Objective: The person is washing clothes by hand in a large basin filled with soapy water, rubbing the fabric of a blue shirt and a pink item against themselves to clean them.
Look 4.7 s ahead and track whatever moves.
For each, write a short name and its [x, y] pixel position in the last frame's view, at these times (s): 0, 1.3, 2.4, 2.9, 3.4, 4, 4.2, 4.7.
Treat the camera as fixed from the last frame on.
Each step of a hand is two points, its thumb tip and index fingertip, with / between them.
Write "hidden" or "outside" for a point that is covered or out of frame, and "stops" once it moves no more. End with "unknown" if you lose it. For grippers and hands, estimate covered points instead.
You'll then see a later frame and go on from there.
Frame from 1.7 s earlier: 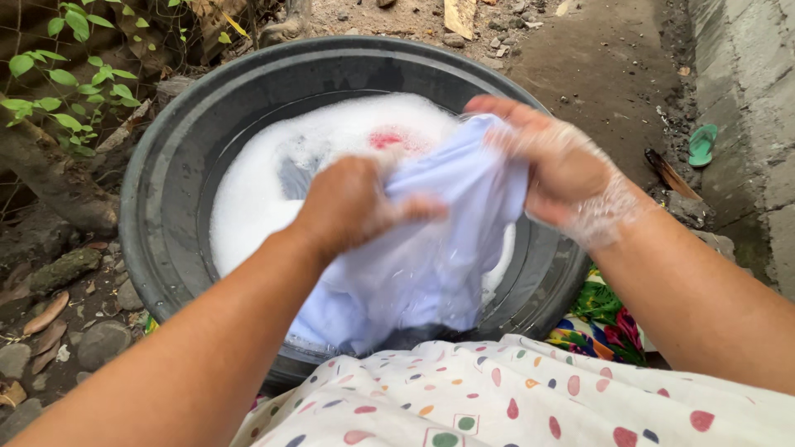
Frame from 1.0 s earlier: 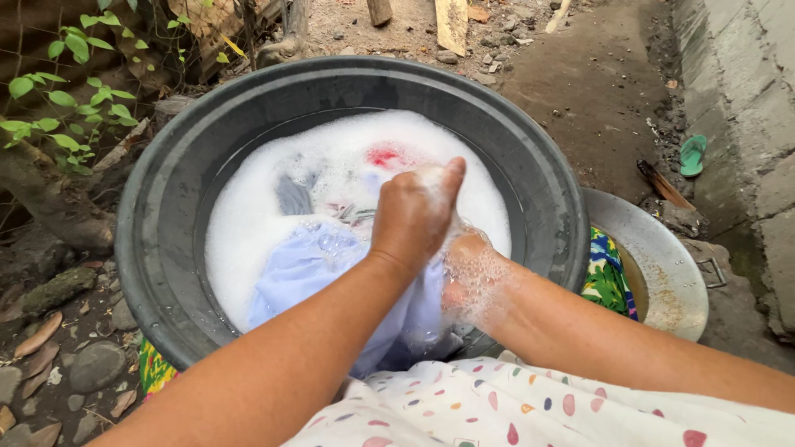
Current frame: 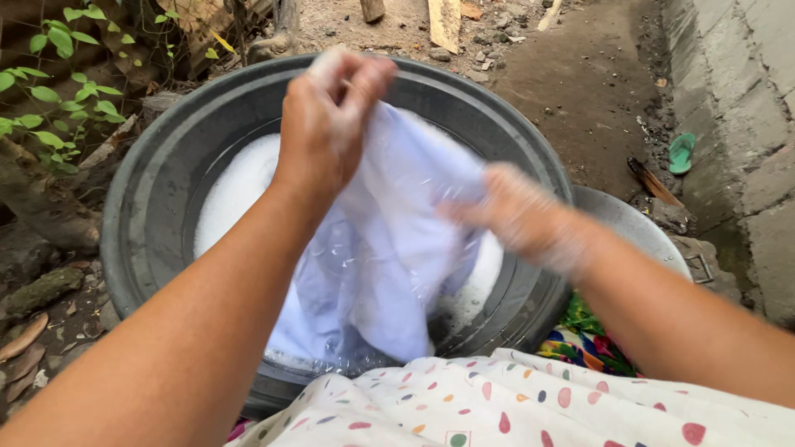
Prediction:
light blue shirt: [385, 236] [400, 263] [409, 241] [388, 273] [413, 243] [393, 293] [394, 255] [398, 247]
left hand: [389, 88]/[387, 84] [423, 157]/[425, 191] [393, 207]/[362, 182] [426, 118]/[412, 157] [429, 169]/[415, 165] [445, 130]/[440, 169] [391, 142]/[385, 160] [414, 99]/[408, 108]
right hand: [440, 206]/[431, 206] [430, 146]/[424, 151] [492, 111]/[469, 132] [408, 151]/[374, 175] [460, 108]/[428, 118] [416, 144]/[377, 169] [433, 109]/[393, 141] [437, 194]/[401, 201]

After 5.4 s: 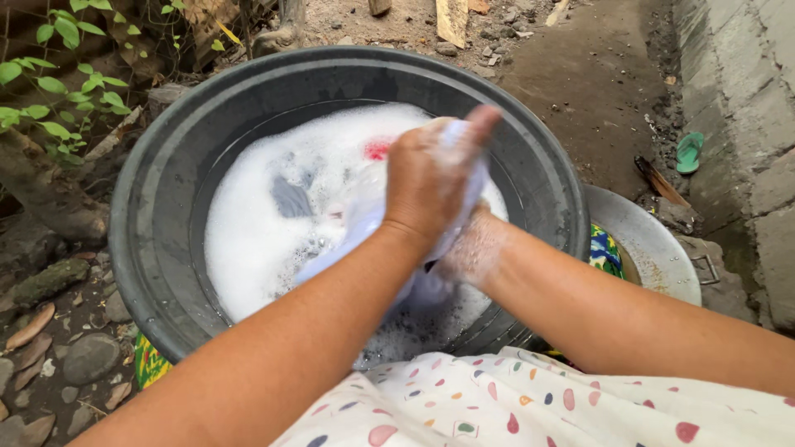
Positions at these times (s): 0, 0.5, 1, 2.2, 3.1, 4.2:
light blue shirt: [416, 279] [435, 192] [469, 183] [412, 223] [405, 257] [425, 246]
left hand: [484, 117]/[467, 160] [378, 69]/[384, 93] [434, 163]/[422, 165] [400, 63]/[401, 86] [417, 129]/[398, 156] [471, 106]/[455, 123]
right hand: [419, 158]/[374, 171] [516, 91]/[477, 97] [521, 68]/[488, 69] [459, 139]/[439, 164] [416, 164]/[384, 184] [472, 98]/[444, 115]

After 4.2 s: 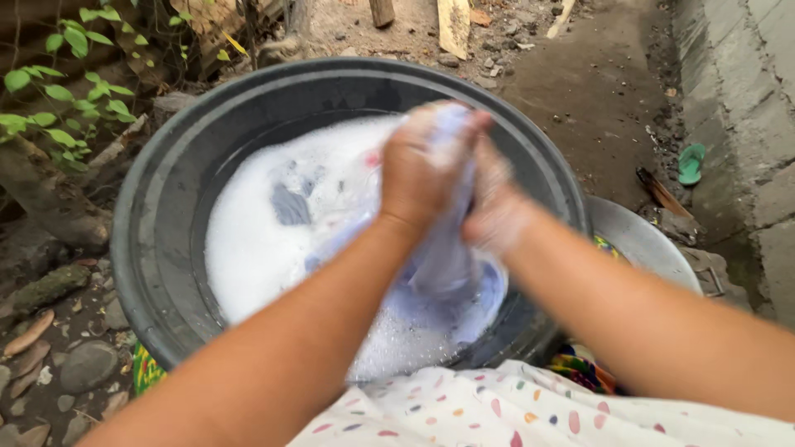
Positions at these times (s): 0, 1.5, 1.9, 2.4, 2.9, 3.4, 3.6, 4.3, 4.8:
light blue shirt: [435, 261] [456, 243] [435, 293] [435, 268] [449, 264] [435, 306] [417, 271] [468, 219] [428, 300]
left hand: [483, 124]/[467, 140] [466, 149]/[448, 135] [457, 120]/[445, 158] [432, 85]/[419, 120] [476, 156]/[457, 132] [429, 142]/[428, 172] [383, 157]/[380, 191] [439, 164]/[430, 166] [472, 137]/[459, 176]
right hand: [483, 115]/[455, 130] [488, 114]/[460, 131] [403, 178]/[382, 190] [406, 189]/[403, 176] [479, 146]/[457, 154] [408, 175]/[386, 190] [410, 189]/[405, 204] [569, 12]/[521, 29] [443, 172]/[409, 177]

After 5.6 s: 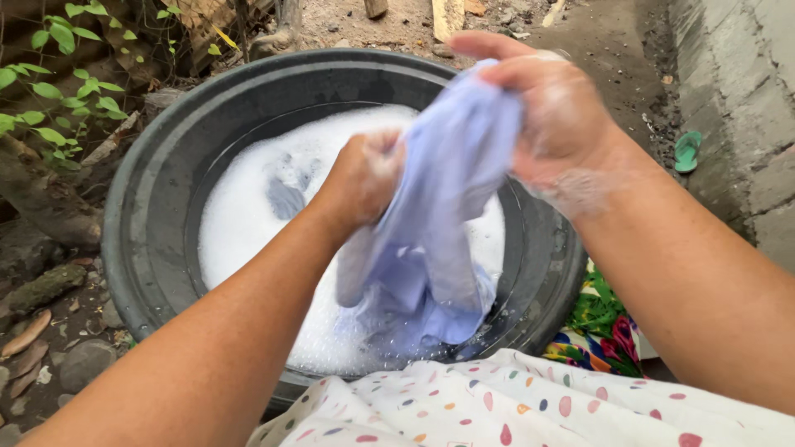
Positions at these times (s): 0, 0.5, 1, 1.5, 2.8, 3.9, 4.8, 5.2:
light blue shirt: [429, 217] [437, 282] [429, 253] [432, 257] [442, 216] [383, 223] [437, 246] [395, 256]
left hand: [423, 126]/[428, 141] [498, 87]/[486, 131] [437, 109]/[427, 140] [509, 112]/[495, 114] [425, 187]/[416, 177] [355, 124]/[343, 125] [482, 129]/[459, 101] [381, 134]/[385, 147]
right hand: [484, 84]/[457, 59] [451, 139]/[422, 147] [402, 192]/[395, 169] [481, 114]/[418, 132] [504, 60]/[481, 76] [374, 276]/[421, 204] [427, 115]/[430, 117] [383, 149]/[387, 156]

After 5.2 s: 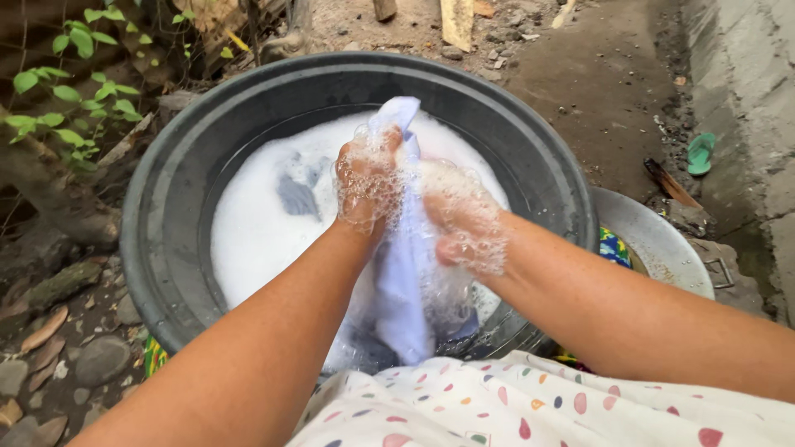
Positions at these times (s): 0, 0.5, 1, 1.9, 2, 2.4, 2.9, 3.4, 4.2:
light blue shirt: [404, 255] [385, 227] [405, 230] [399, 280] [407, 270] [386, 223] [392, 257] [416, 279] [379, 216]
left hand: [390, 134]/[394, 147] [342, 85]/[333, 82] [410, 119]/[404, 103] [402, 142]/[406, 134] [386, 158]/[391, 146] [363, 42]/[378, 35] [419, 136]/[408, 142] [488, 109]/[472, 140] [347, 21]/[359, 21]
right hand: [392, 149]/[396, 155] [384, 255]/[424, 168] [441, 102]/[437, 100] [423, 187]/[419, 200] [424, 173]/[423, 185] [417, 219]/[430, 193] [445, 136]/[441, 141] [423, 149]/[412, 164] [415, 217]/[418, 179]

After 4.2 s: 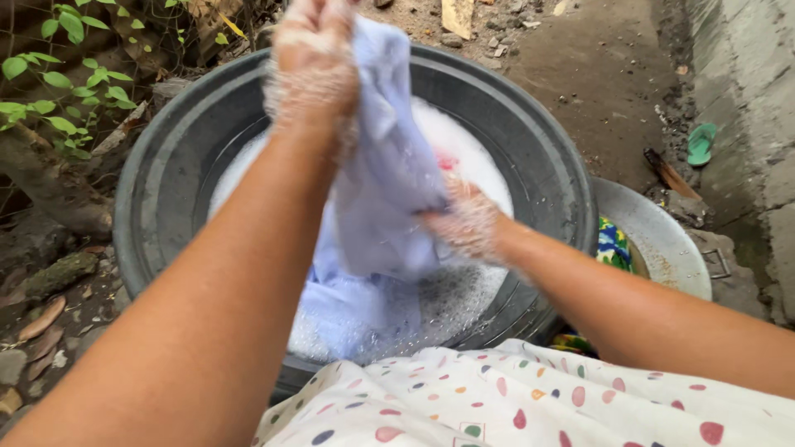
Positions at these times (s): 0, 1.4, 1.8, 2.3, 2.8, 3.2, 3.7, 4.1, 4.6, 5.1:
light blue shirt: [379, 205] [375, 185] [410, 218] [414, 233] [392, 243] [392, 250] [404, 225] [416, 204] [403, 179] [419, 210]
right hand: [415, 206]/[419, 167] [404, 138]/[396, 144] [386, 53]/[386, 28] [411, 24]/[404, 14] [368, 165]/[358, 166] [378, 165]/[372, 165] [424, 161]/[412, 184] [412, 154]/[406, 164] [401, 156]/[404, 159] [384, 216]/[381, 220]

